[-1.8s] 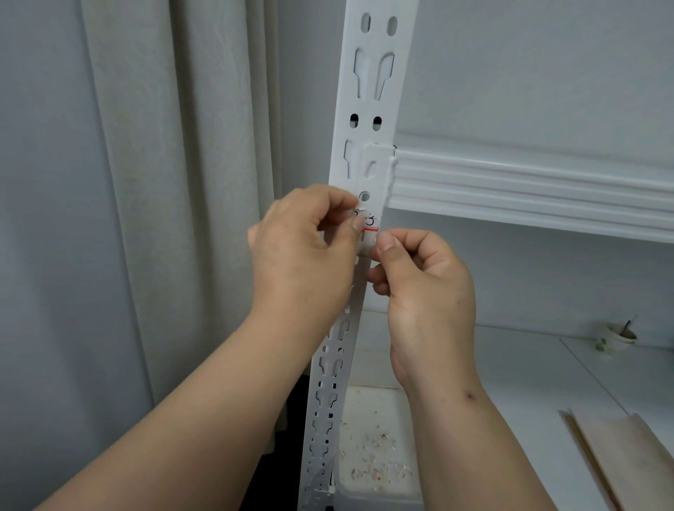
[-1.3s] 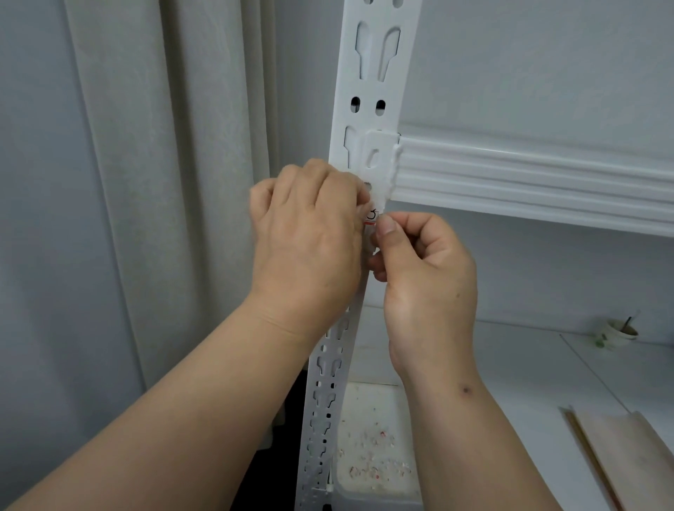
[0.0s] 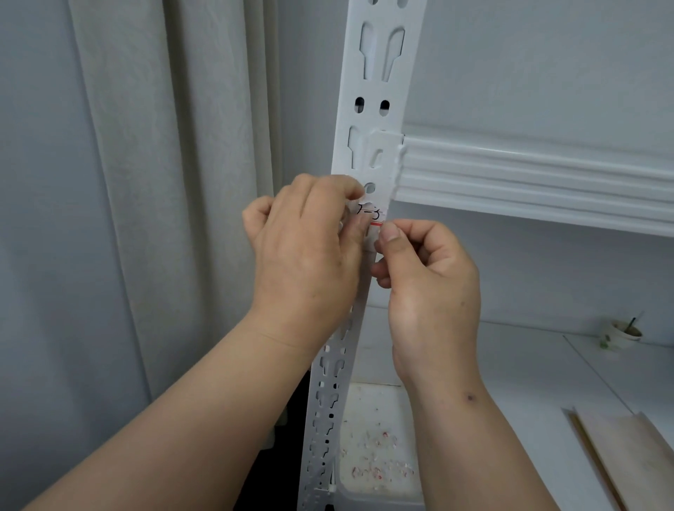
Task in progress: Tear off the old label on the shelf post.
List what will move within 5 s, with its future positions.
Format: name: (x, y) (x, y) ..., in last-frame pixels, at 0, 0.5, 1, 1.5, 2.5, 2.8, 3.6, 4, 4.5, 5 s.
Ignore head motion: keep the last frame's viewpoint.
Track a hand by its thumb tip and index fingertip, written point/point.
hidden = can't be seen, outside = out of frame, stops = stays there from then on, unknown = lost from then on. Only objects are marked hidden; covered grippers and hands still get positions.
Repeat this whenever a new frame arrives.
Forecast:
left hand: (361, 209)/(357, 189) (351, 221)/(351, 224) (364, 243)/(377, 249) (363, 261)/(382, 243) (369, 228)/(344, 194) (367, 225)/(336, 200) (368, 229)/(335, 202) (366, 229)/(344, 202) (364, 230)/(336, 202) (363, 227)/(335, 205)
right hand: (386, 223)/(379, 232) (387, 226)/(381, 235) (381, 234)/(369, 243) (391, 243)/(381, 252) (374, 218)/(383, 219) (377, 225)/(380, 217) (376, 224)/(375, 218) (376, 227)/(379, 221) (379, 220)/(377, 226) (372, 225)/(377, 222)

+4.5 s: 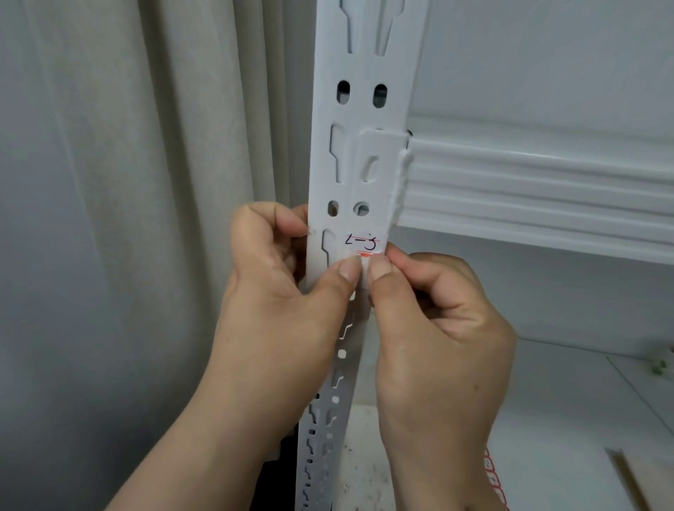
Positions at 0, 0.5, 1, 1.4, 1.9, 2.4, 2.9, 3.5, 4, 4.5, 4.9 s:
red-and-white paper label: (363, 247) (361, 246) (360, 245) (360, 247) (362, 248) (372, 257) (391, 277) (386, 284) (386, 285) (379, 283) (392, 288)
left hand: (356, 263)/(314, 229) (357, 256)/(315, 231) (355, 258)/(313, 232) (353, 262)/(311, 234) (348, 263)/(305, 233) (370, 255)/(362, 244) (358, 237)/(357, 246) (357, 242)/(357, 244) (374, 252)/(363, 246) (366, 253)/(353, 242) (369, 241)/(365, 247)
right hand: (376, 253)/(371, 262) (368, 256)/(374, 253) (369, 252)/(372, 259) (373, 255)/(371, 263) (373, 257)/(377, 261) (389, 281)/(378, 285) (395, 271)/(386, 274) (394, 278)/(385, 282) (390, 278)/(376, 281) (386, 275)/(369, 279) (401, 282)/(390, 287)

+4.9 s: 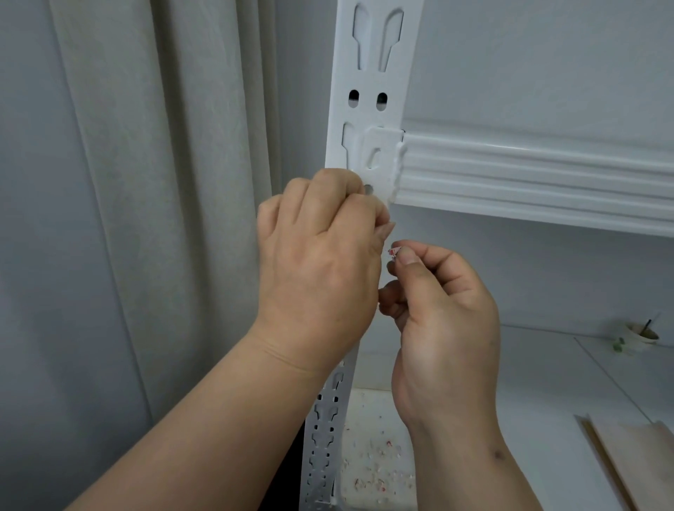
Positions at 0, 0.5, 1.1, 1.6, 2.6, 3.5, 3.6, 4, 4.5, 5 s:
red-and-white paper label: (393, 252) (401, 254) (394, 252) (382, 253) (381, 276) (396, 247) (393, 243) (381, 260) (379, 269) (390, 302)
left hand: (372, 218)/(369, 223) (363, 219)/(355, 224) (368, 221)/(361, 220) (347, 238)/(357, 242) (379, 280)/(385, 277) (345, 227)/(341, 233) (344, 218)/(345, 226) (353, 238)/(361, 247) (375, 276)/(390, 276) (394, 313)/(398, 311)
right hand: (399, 250)/(391, 252) (406, 253)/(397, 254) (397, 248)/(388, 253) (386, 248)/(379, 252) (377, 270)/(378, 276) (404, 230)/(395, 241) (403, 225)/(391, 242) (391, 243)/(376, 252) (373, 284)/(354, 267) (388, 306)/(377, 308)

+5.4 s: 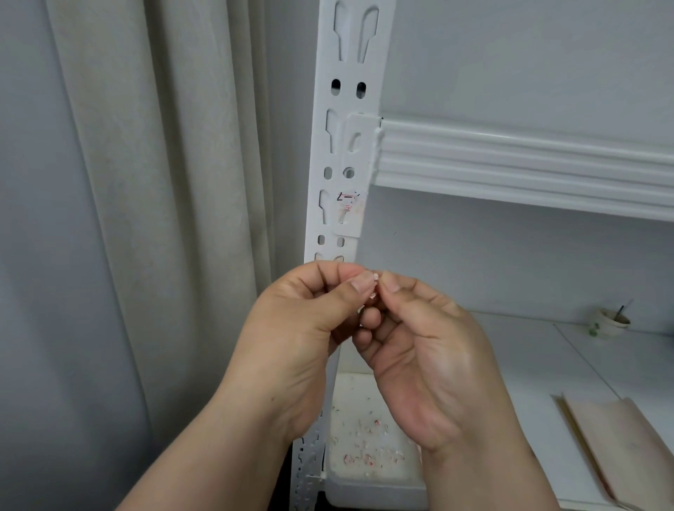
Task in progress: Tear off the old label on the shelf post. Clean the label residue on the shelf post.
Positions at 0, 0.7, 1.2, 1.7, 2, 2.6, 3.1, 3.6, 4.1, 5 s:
red-and-white paper label: (376, 279) (381, 282) (385, 281) (379, 286) (377, 290) (372, 298) (390, 286) (389, 275) (396, 282) (406, 309)
left hand: (381, 283)/(378, 283) (377, 291)/(396, 281) (377, 296)/(394, 287) (372, 293)/(384, 292) (358, 293)/(378, 289) (359, 283)/(386, 282) (351, 276)/(379, 279) (402, 299)/(393, 276) (401, 287)/(399, 286) (400, 315)/(410, 307)
right hand: (376, 278)/(349, 274) (380, 286)/(371, 285) (382, 292)/(379, 284) (382, 283)/(367, 285) (385, 282)/(370, 289) (373, 283)/(367, 277) (387, 279)/(384, 283) (396, 272)/(377, 275) (391, 291)/(357, 274) (404, 314)/(412, 313)

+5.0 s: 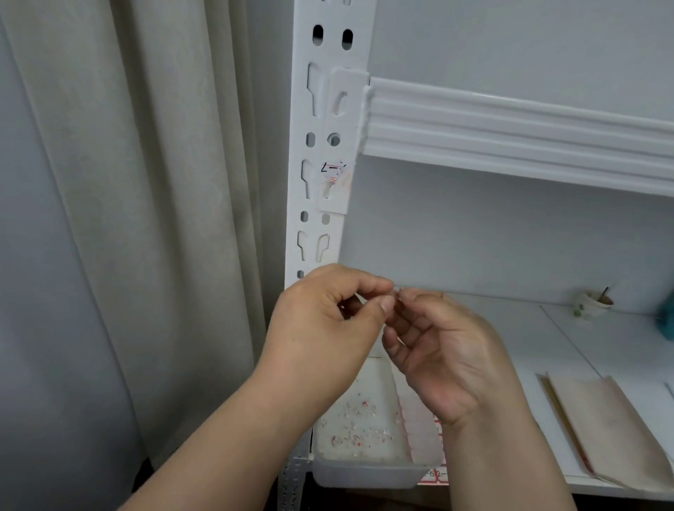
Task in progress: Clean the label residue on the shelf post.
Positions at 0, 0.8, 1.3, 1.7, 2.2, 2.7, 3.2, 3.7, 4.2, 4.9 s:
left hand: (390, 298)/(401, 288) (382, 334)/(380, 346) (367, 343)/(373, 346) (377, 345)/(373, 353) (373, 304)/(364, 319) (325, 162)/(317, 221) (331, 178)/(340, 164) (349, 170)/(321, 162) (340, 167)/(319, 156) (343, 168)/(302, 130)
right hand: (395, 296)/(402, 295) (383, 368)/(375, 368) (378, 365)/(378, 370) (383, 361)/(378, 365) (380, 281)/(382, 295) (343, 182)/(353, 177) (334, 175)/(336, 154) (334, 179)/(310, 172) (347, 176)/(341, 169) (331, 157)/(340, 176)

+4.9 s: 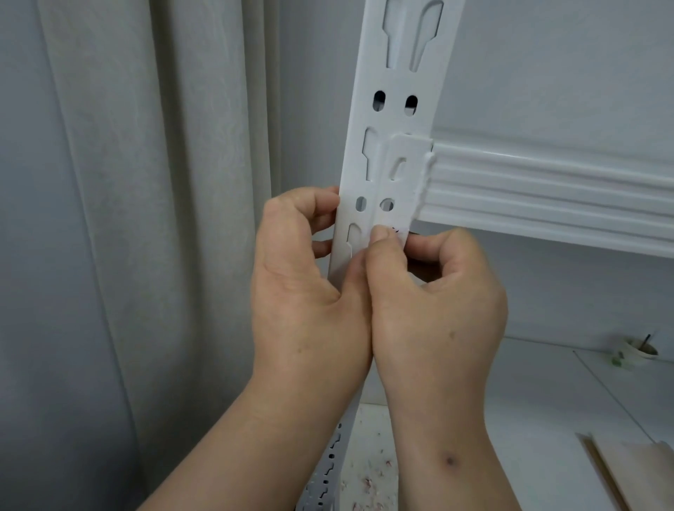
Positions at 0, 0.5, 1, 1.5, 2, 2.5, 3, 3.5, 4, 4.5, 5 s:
left hand: (394, 233)/(360, 201) (389, 238)/(353, 210) (394, 239)/(353, 210) (388, 243)/(355, 210) (390, 245)/(354, 212) (384, 246)/(354, 210) (383, 246)/(357, 213) (383, 248)/(353, 217) (387, 245)/(351, 216) (396, 237)/(347, 214) (382, 256)/(351, 220)
right hand: (382, 221)/(389, 240) (381, 224)/(388, 238) (381, 224)/(386, 239) (385, 228)/(389, 240) (385, 224)/(387, 238) (392, 220)/(388, 242) (394, 225)/(389, 242) (394, 226)/(389, 245) (385, 225)/(388, 240) (374, 228)/(388, 237) (385, 241)/(388, 240)

